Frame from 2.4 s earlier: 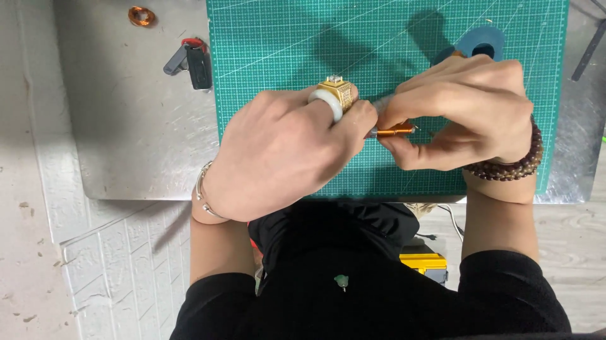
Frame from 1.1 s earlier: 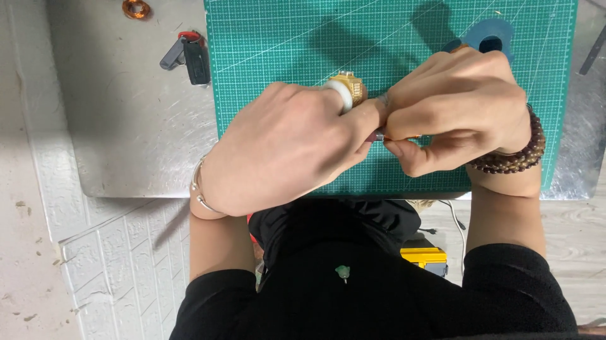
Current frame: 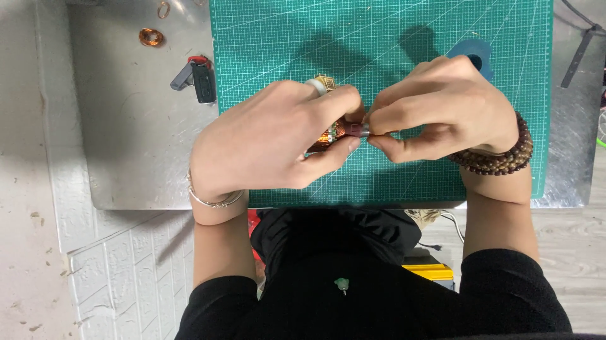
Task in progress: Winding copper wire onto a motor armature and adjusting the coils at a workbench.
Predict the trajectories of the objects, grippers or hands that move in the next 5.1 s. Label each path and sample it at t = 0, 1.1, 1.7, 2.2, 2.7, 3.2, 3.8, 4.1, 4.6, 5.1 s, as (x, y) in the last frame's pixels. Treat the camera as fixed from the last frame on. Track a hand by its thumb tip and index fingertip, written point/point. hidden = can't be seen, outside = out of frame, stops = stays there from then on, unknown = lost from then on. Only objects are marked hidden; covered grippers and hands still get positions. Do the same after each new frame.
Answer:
copper-wound motor armature: (341, 131) (352, 117) (355, 115) (367, 127) (346, 73) (366, 101) (373, 102) (375, 108) (371, 78) (349, 96)
left hand: (356, 141)/(336, 127) (352, 145)/(351, 104) (358, 139)/(368, 91) (376, 135)/(407, 94) (377, 81)/(406, 44) (380, 108)/(400, 61) (378, 127)/(400, 71) (384, 138)/(407, 80) (387, 84)/(395, 59) (389, 91)/(379, 77)
right hand: (369, 137)/(375, 132) (389, 137)/(398, 116) (382, 120)/(405, 117) (399, 113)/(421, 110) (425, 70)/(425, 70) (421, 78)/(418, 78) (414, 94)/(423, 80) (415, 96)/(430, 84) (398, 81)/(405, 77) (395, 84)/(398, 77)

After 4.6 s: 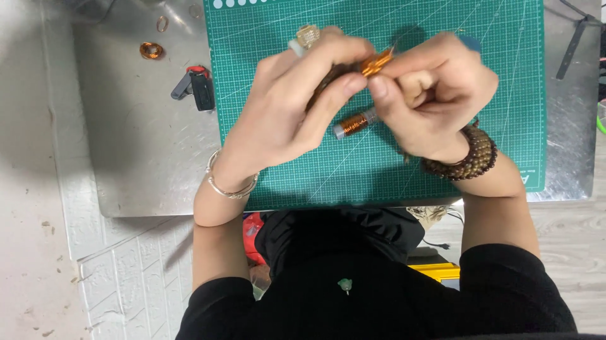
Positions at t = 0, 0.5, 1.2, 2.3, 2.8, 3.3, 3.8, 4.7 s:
copper-wound motor armature: (345, 76) (327, 95) (365, 107) (359, 124) (348, 135) (352, 146) (349, 135) (353, 119)
left hand: (358, 81)/(367, 57) (365, 88)/(353, 75) (333, 85)/(343, 92) (330, 86)/(330, 110) (333, 123)/(319, 129) (348, 137)/(316, 145) (322, 118)/(310, 135) (330, 100)/(330, 101)
right hand: (375, 78)/(382, 74) (373, 82)/(377, 74) (354, 109)/(372, 92) (353, 129)/(366, 114) (356, 142)/(368, 136) (367, 155)/(364, 150) (345, 143)/(356, 125) (350, 136)/(356, 105)

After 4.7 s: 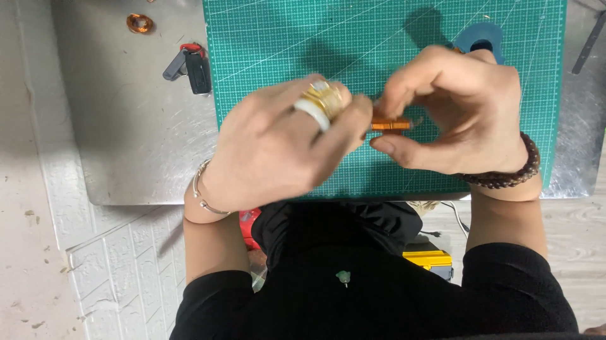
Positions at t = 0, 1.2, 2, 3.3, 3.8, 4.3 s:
copper-wound motor armature: (376, 124) (327, 83) (335, 93) (360, 131) (360, 135) (361, 138)
left hand: (351, 101)/(353, 103) (359, 78)/(353, 50) (357, 73)/(355, 69) (349, 120)/(329, 131) (353, 126)/(328, 134) (352, 129)/(328, 138)
right hand: (370, 141)/(380, 107) (433, 85)/(416, 82) (396, 61)/(388, 64) (362, 137)/(374, 127) (365, 146)/(378, 129) (370, 146)/(378, 135)

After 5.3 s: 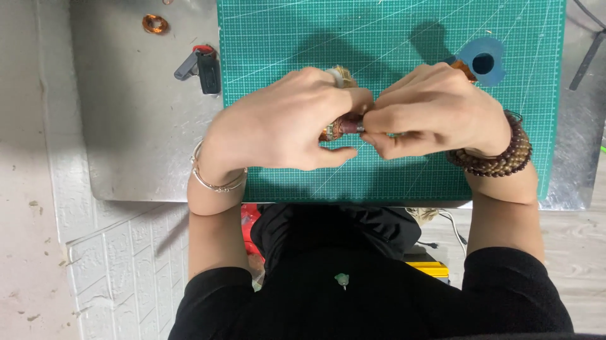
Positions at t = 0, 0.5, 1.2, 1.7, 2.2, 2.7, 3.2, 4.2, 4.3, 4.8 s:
copper-wound motor armature: (343, 126) (358, 101) (356, 116) (362, 119) (362, 123) (359, 123) (358, 121) (403, 131) stops
left hand: (354, 144)/(333, 128) (367, 119)/(366, 77) (366, 143)/(354, 106) (359, 144)/(371, 98) (360, 145)/(375, 110) (360, 136)/(360, 125) (360, 141)/(358, 131) (385, 97)/(379, 116) (383, 94)/(375, 114) (380, 94)/(373, 114)
right hand: (365, 131)/(376, 132) (397, 114)/(407, 98) (394, 132)/(406, 117) (405, 130)/(420, 119) (399, 147)/(420, 126) (402, 152)/(417, 142) (392, 144)/(413, 139) (401, 139)/(427, 129) (400, 142)/(427, 131) (399, 143)/(419, 121)

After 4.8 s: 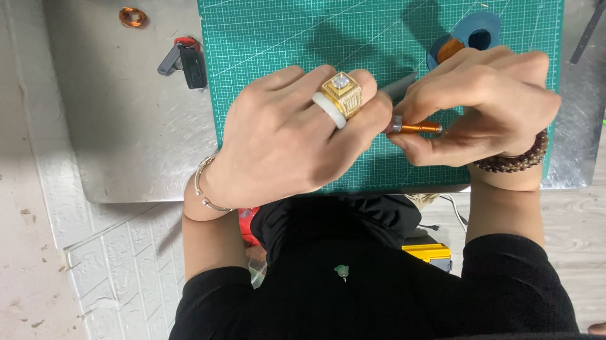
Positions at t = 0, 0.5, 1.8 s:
left hand: (364, 87)/(359, 108) (354, 88)/(358, 107) (351, 98)/(354, 120)
right hand: (389, 135)/(408, 112) (388, 138)/(413, 124) (380, 141)/(409, 148)

